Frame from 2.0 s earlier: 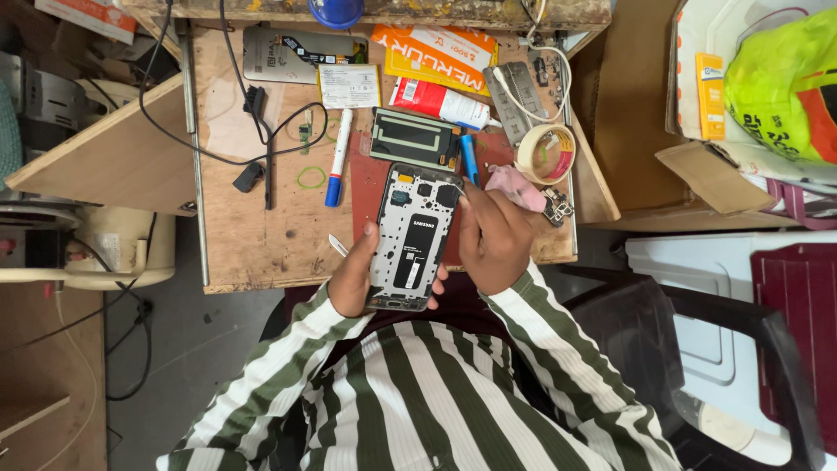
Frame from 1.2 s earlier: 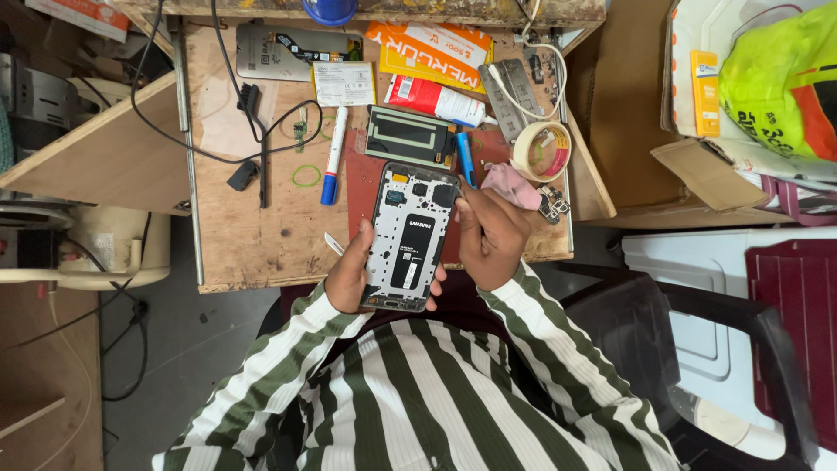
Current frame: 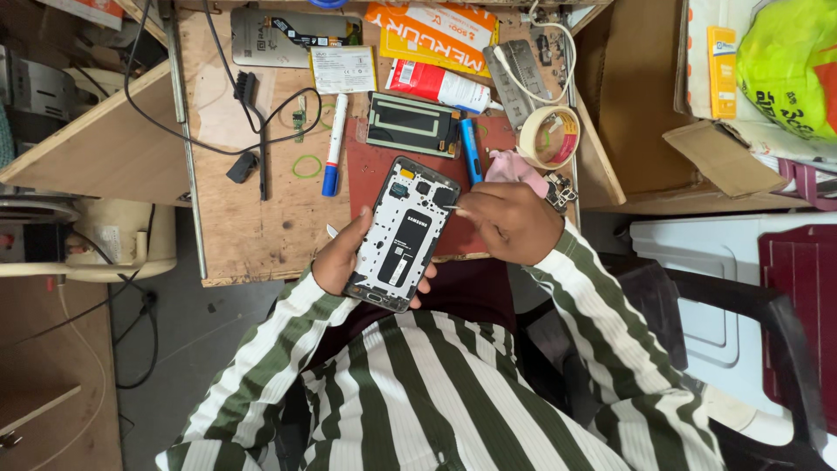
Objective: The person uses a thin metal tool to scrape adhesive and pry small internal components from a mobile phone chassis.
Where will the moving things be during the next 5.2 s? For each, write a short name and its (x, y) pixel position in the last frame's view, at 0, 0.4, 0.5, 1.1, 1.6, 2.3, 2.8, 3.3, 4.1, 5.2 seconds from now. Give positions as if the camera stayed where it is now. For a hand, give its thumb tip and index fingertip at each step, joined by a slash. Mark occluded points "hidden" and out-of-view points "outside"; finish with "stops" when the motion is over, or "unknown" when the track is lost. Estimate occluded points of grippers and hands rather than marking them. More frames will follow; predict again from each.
thin metal scraping tool: (452, 208) (455, 207) (455, 208) (455, 208) (455, 209) (455, 209) (450, 209) (441, 231) (440, 233) (442, 239)
right hand: (480, 215)/(460, 208) (466, 212)/(463, 208) (466, 214)/(464, 210) (473, 216)/(461, 200) (461, 215)/(460, 214) (465, 215)/(460, 217) (476, 221)/(460, 202) (472, 237)/(447, 224) (472, 242)/(452, 227) (463, 246)/(460, 231)

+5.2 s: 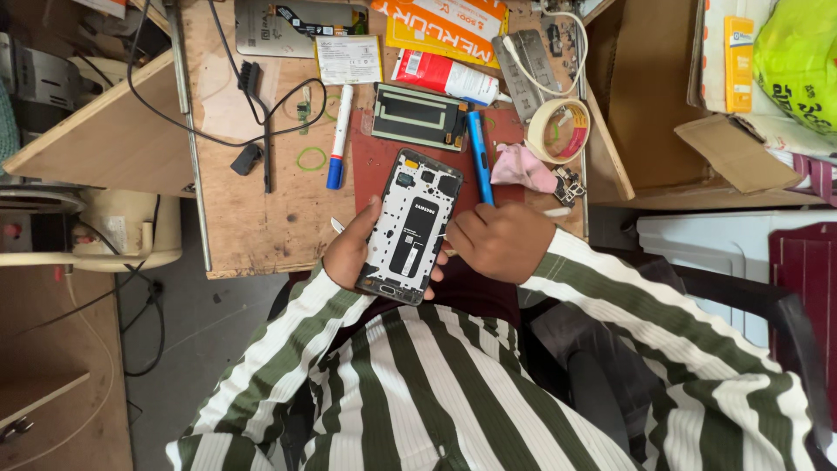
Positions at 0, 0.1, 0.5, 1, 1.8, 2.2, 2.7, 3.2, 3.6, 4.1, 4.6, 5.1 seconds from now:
Samsung phone chassis: (409, 226) (410, 223) (409, 224) (407, 223) (410, 220) (409, 220) (400, 218) (399, 213) (407, 212) (398, 210) (410, 218) (406, 215)
left hand: (371, 194)/(437, 218) (368, 194)/(435, 218) (365, 198)/(434, 219) (365, 195)/(433, 216) (370, 194)/(435, 219) (366, 192)/(433, 213) (355, 187)/(425, 205) (350, 185)/(426, 204) (363, 190)/(425, 211) (350, 187)/(421, 207) (369, 204)/(414, 214) (359, 192)/(430, 209)
right hand: (469, 244)/(465, 229) (467, 242)/(465, 229) (477, 241)/(453, 230) (456, 234)/(446, 232) (472, 240)/(450, 232) (483, 233)/(470, 225) (460, 239)/(454, 236) (463, 243)/(461, 242) (450, 261)/(446, 255) (450, 241)/(444, 237) (445, 258)/(455, 253) (446, 230)/(443, 237)

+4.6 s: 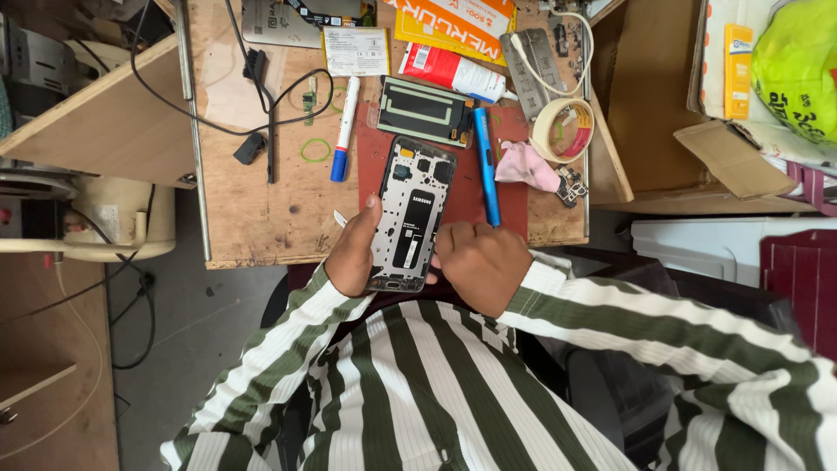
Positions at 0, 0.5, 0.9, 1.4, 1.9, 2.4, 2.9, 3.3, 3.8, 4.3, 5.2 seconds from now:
Samsung phone chassis: (411, 213) (408, 210) (397, 209) (400, 210) (407, 210) (404, 216) (403, 224) (407, 217) (419, 177) stops
thin metal scraping tool: (436, 229) (439, 231) (457, 191) (449, 194) (454, 198) (444, 216) (450, 221) (449, 214) (448, 172) (460, 182) (490, 205)
left hand: (369, 197)/(414, 209) (361, 185)/(431, 205) (344, 188)/(417, 197) (346, 189)/(422, 204) (353, 193)/(423, 205) (362, 194)/(425, 215) (357, 191)/(429, 216) (365, 190)/(427, 211) (417, 174)/(391, 147) (453, 202)/(415, 153) (445, 197)/(385, 119)
right hand: (445, 255)/(456, 249) (447, 226)/(444, 233) (467, 198)/(464, 194) (461, 203)/(459, 196) (469, 206)/(461, 198) (468, 222)/(455, 205) (471, 225)/(458, 213) (471, 218)/(455, 216) (453, 172)/(451, 173) (475, 161)/(466, 165) (493, 193)/(491, 143)

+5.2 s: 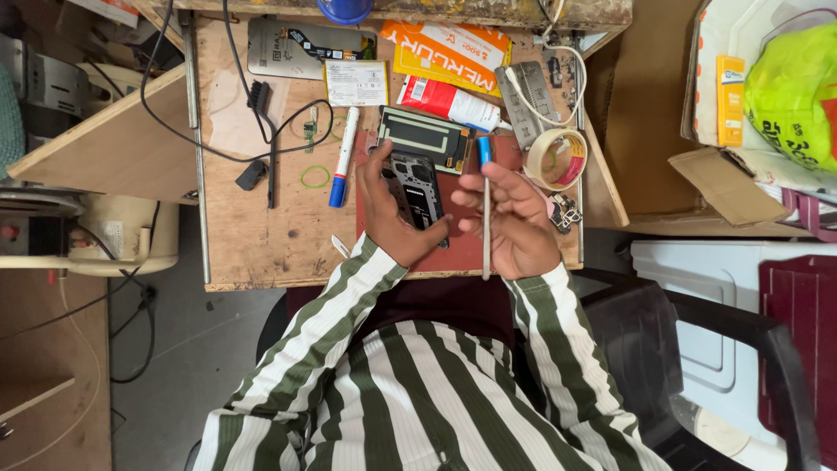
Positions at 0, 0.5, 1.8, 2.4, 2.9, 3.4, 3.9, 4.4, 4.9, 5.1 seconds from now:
Samsung phone chassis: (417, 196) (420, 198) (422, 204) (416, 206) (415, 211) (422, 214) (422, 222) (424, 220) (427, 216) (426, 226)
thin metal scraping tool: (487, 226) (500, 233) (514, 178) (524, 177) (498, 219) (508, 203) (506, 180) (517, 199) (513, 189) (510, 183)
left hand: (444, 217)/(386, 145) (446, 207)/(384, 149) (449, 200)/(408, 148) (433, 200)/(395, 144) (432, 204)/(393, 152) (442, 211)/(404, 156) (444, 211)/(408, 163) (445, 208)/(403, 159) (447, 205)/(409, 159) (447, 216)/(409, 164)
right hand: (490, 214)/(488, 167) (467, 203)/(453, 191) (462, 171)/(475, 186) (465, 178)/(466, 181) (452, 198)/(450, 197) (457, 188)/(451, 197) (458, 181)/(453, 198) (466, 189)/(462, 201) (462, 181)/(456, 195) (462, 182)/(458, 198)

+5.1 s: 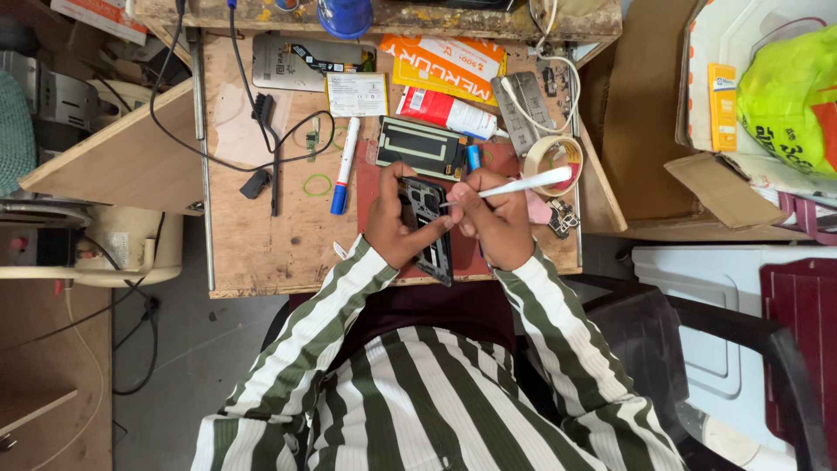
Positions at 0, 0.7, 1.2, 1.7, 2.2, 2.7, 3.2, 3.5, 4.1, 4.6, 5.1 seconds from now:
Samsung phone chassis: (428, 230) (430, 228) (429, 235) (418, 217) (414, 211) (409, 207) (405, 206) (400, 198) (401, 199) (402, 199) (396, 195)
thin metal scraping tool: (509, 187) (503, 222) (505, 186) (512, 231) (490, 258) (499, 228) (484, 217) (484, 268) (483, 243) (501, 204) (488, 271)
left hand: (448, 220)/(410, 170) (450, 220)/(410, 171) (449, 229)/(421, 175) (431, 196)/(395, 164) (429, 193)/(386, 163) (426, 191)/(381, 164) (419, 189)/(375, 163) (410, 184)/(363, 160) (417, 186)/(368, 165) (416, 186)/(366, 165) (403, 175)/(352, 161)
right hand: (462, 187)/(459, 202) (457, 205)/(458, 213) (472, 188)/(463, 202) (468, 223)/(467, 221) (454, 237)/(458, 235) (455, 217)/(458, 228) (450, 217)/(452, 221) (459, 243)/(457, 241) (449, 227)/(461, 236) (460, 214)/(468, 221) (473, 247)/(466, 244)

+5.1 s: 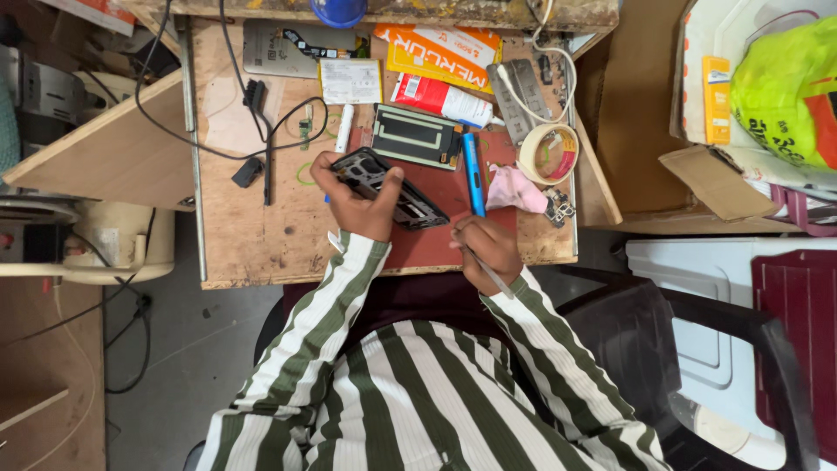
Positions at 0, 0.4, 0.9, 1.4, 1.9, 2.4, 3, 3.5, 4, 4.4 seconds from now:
Samsung phone chassis: (388, 188) (385, 189) (382, 190) (383, 190) (383, 190) (386, 189) (391, 197) (399, 201) stops
thin metal scraping tool: (483, 264) (465, 256) (472, 261) (479, 254) (468, 266) (480, 223) (463, 247) (493, 187) (479, 229) (498, 193)
left hand: (396, 168)/(343, 154) (391, 169)/(337, 155) (386, 169)/(334, 160) (390, 172)/(338, 163) (395, 174)/(336, 160) (399, 175)/(338, 160) (416, 185)/(350, 167) (423, 196)/(358, 171) stops
right hand: (467, 240)/(460, 238) (458, 231)/(457, 239) (457, 233)/(453, 233) (458, 227)/(453, 224) (451, 243)/(450, 230) (449, 212)/(451, 220) (455, 235)/(450, 228) (456, 206)/(472, 210) (446, 218)/(457, 225) (453, 213)/(464, 214)

